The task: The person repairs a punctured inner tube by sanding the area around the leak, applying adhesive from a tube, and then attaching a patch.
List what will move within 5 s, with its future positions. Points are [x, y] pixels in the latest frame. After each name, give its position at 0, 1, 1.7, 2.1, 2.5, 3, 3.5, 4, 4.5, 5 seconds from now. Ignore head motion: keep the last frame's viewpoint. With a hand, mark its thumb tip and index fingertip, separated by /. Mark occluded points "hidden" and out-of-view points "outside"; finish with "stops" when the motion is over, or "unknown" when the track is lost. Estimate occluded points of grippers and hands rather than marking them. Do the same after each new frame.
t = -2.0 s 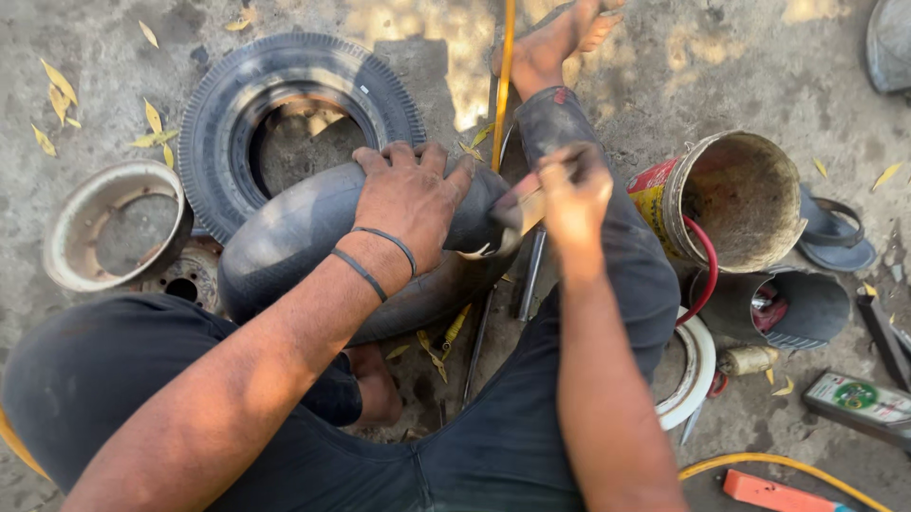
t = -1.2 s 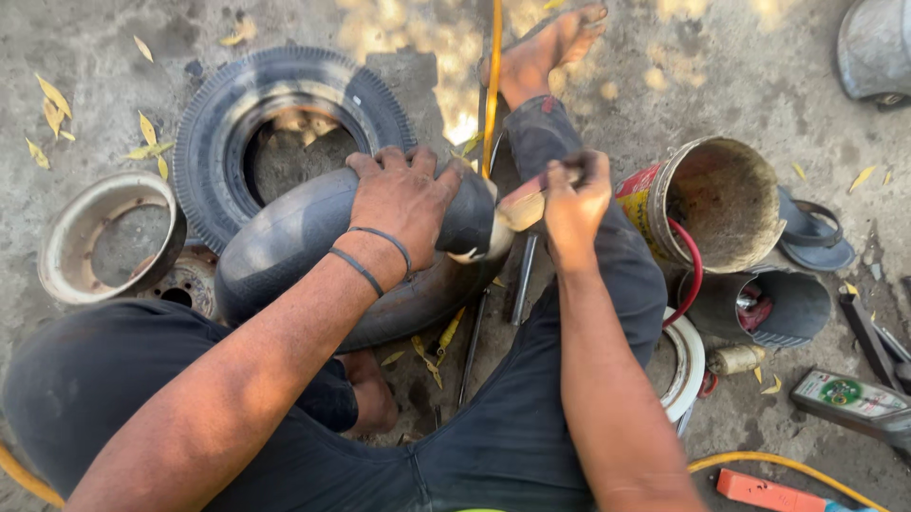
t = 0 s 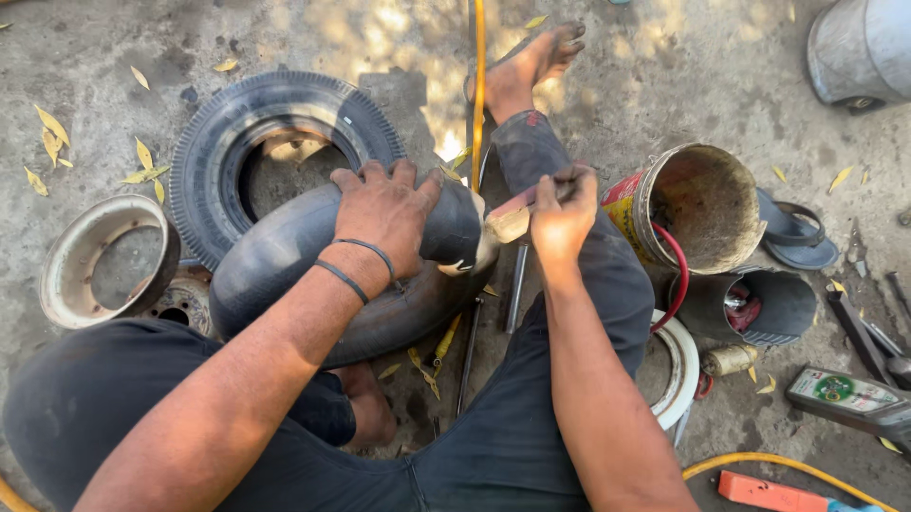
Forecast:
wooden block with reddish sandpaper: [524, 209] [448, 270] [452, 281] [444, 289] [445, 288] [480, 246] [514, 209] [491, 247] [440, 288] [482, 237]
left hand: [412, 258]/[436, 175] [419, 255]/[437, 173] [418, 250]/[444, 177] [420, 244]/[445, 173] [424, 250]/[445, 177] [425, 244]/[451, 178] [419, 252]/[444, 177] [412, 247]/[441, 177] stops
right hand: [532, 186]/[535, 189] [481, 213]/[490, 211] [491, 215]/[498, 211] [472, 227]/[483, 223] [486, 216]/[495, 212] [505, 204]/[509, 200] [520, 187]/[529, 190] [500, 208]/[507, 205] [472, 226]/[480, 221] [503, 202]/[507, 202]

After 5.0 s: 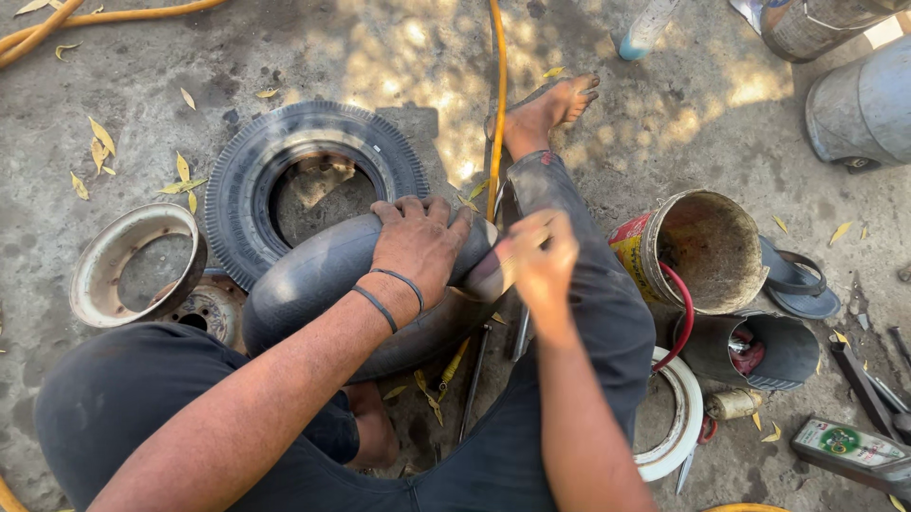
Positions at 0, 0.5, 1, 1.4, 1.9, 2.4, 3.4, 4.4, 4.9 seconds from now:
wooden block with reddish sandpaper: [498, 266] [535, 243] [475, 300] [470, 304] [470, 292] [527, 247] [471, 304] [532, 250] [475, 313]
left hand: [435, 268]/[463, 206] [433, 278]/[458, 206] [427, 267]/[452, 211] [435, 273]/[455, 207] [444, 245]/[461, 205] [444, 249]/[465, 203] [449, 253]/[465, 208] [442, 262]/[468, 213] [443, 259]/[467, 210]
right hand: [520, 235]/[524, 235] [535, 221]/[538, 221] [496, 259]/[506, 252] [496, 253]/[509, 249] [508, 244]/[515, 243] [539, 226]/[544, 229] [515, 244]/[519, 245] [541, 234]/[544, 231] [509, 252]/[513, 254]

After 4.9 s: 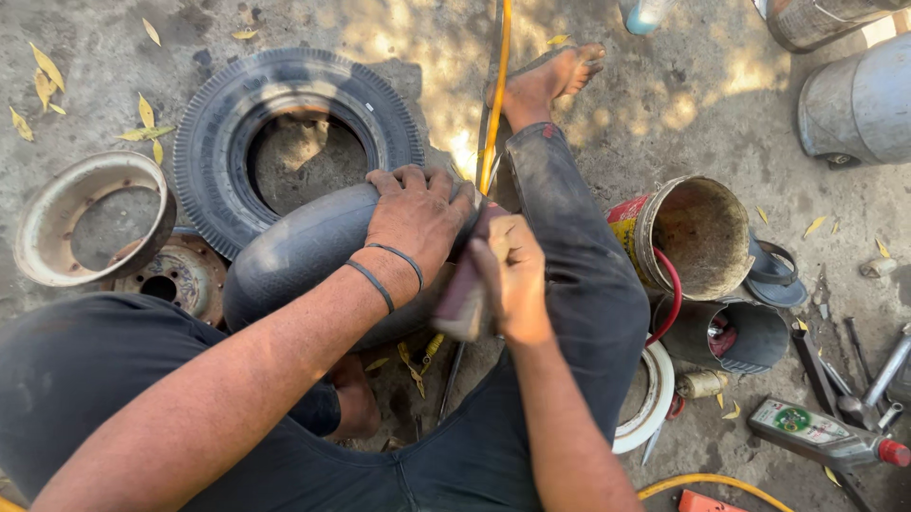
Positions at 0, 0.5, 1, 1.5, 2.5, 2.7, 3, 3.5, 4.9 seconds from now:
wooden block with reddish sandpaper: [467, 289] [491, 248] [524, 227] [489, 262] [509, 231] [479, 279] [527, 229] [474, 262] [526, 219]
right hand: [506, 228]/[510, 230] [517, 217]/[523, 216] [531, 207]/[537, 210] [517, 224]/[523, 218] [525, 206]/[529, 205] [510, 228]/[515, 228] [535, 205]/[540, 207] [513, 213]/[519, 215] [536, 201]/[543, 202]

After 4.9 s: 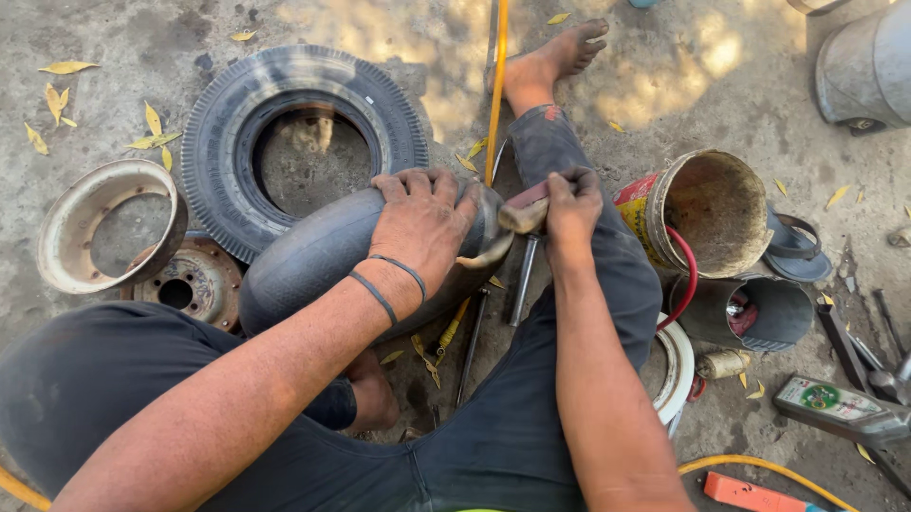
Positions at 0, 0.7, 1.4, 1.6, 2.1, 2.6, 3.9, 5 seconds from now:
wooden block with reddish sandpaper: [534, 203] [491, 241] [456, 274] [523, 211] [486, 249] [463, 265] [512, 220] [469, 249]
left hand: [443, 227]/[470, 179] [446, 217]/[466, 176] [440, 210]/[457, 172] [438, 214]/[460, 173] [435, 213]/[459, 167] [433, 220]/[458, 172] [414, 227]/[445, 172] [422, 227]/[450, 183]
right hand: [542, 184]/[549, 184] [516, 202]/[523, 195] [495, 211]/[503, 209] [533, 182]/[536, 182] [505, 204]/[511, 201] [503, 202]/[508, 198] [524, 196]/[529, 195] [504, 205]/[507, 208]

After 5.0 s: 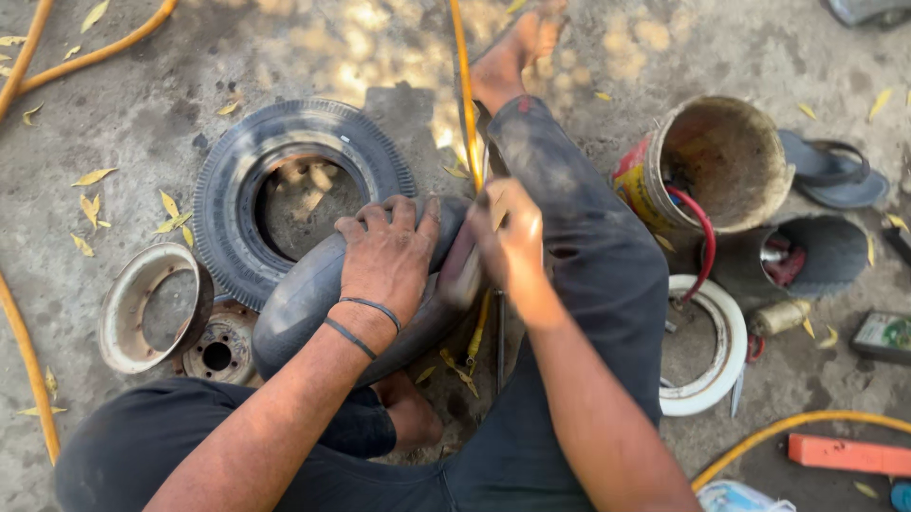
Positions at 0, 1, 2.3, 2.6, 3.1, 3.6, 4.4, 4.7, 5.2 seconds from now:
wooden block with reddish sandpaper: [465, 256] [480, 263] [478, 259] [476, 284] [465, 252] [501, 215] [505, 209] [482, 233] [503, 208]
right hand: [489, 205]/[493, 207] [494, 206]/[497, 207] [499, 207]/[502, 201] [487, 216]/[489, 209] [482, 201]/[490, 193] [509, 190]/[513, 185] [507, 187]/[513, 180] [498, 197]/[498, 192] [508, 181]/[511, 179]

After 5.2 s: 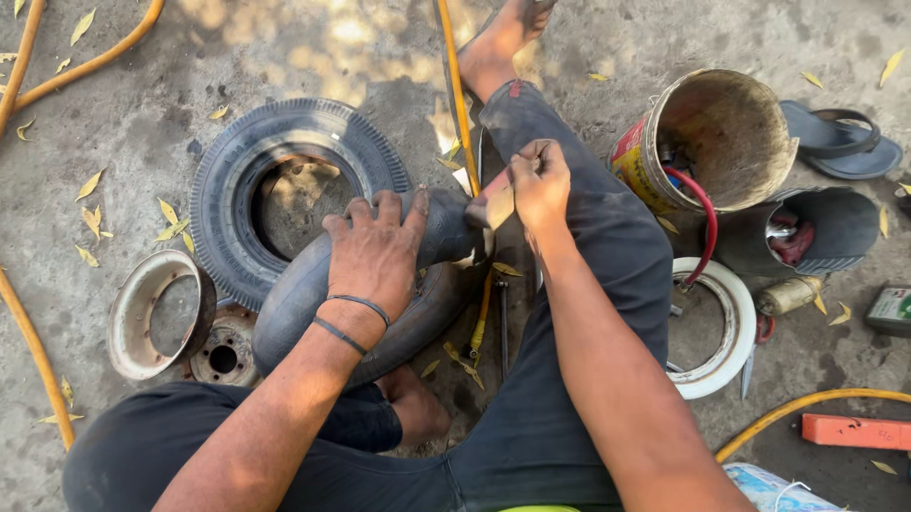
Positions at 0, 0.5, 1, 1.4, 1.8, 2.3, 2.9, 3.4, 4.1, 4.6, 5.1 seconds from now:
black rubber inner tube: [370, 289] [361, 288] [356, 293] [361, 281] [357, 284] [359, 286] [326, 288] [346, 268] [363, 265] [362, 259] [371, 271]
wooden block with reddish sandpaper: [497, 198] [474, 256] [449, 277] [465, 228] [467, 242] [495, 194] [498, 267] [489, 261] stops
yellow and red adhesive tube: hidden hidden hidden hidden hidden hidden hidden hidden [637, 189] [693, 154] [767, 108]
left hand: [399, 244]/[421, 190] [404, 240]/[421, 187] [405, 238]/[421, 187] [417, 211]/[427, 176] [418, 203]/[427, 171] [402, 211]/[416, 169] [338, 269]/[306, 175] [327, 250]/[292, 165] [330, 248]/[290, 168] [344, 251]/[305, 166] [385, 215]/[348, 183]
right hand: [501, 170]/[504, 167] [476, 199]/[484, 192] [463, 197]/[472, 199] [482, 178]/[485, 176] [491, 178]/[494, 178] [508, 150]/[512, 148] [487, 240]/[490, 221] [530, 170]/[537, 161] [634, 254]/[639, 229] [646, 211]/[661, 200] [751, 138]/[775, 124]

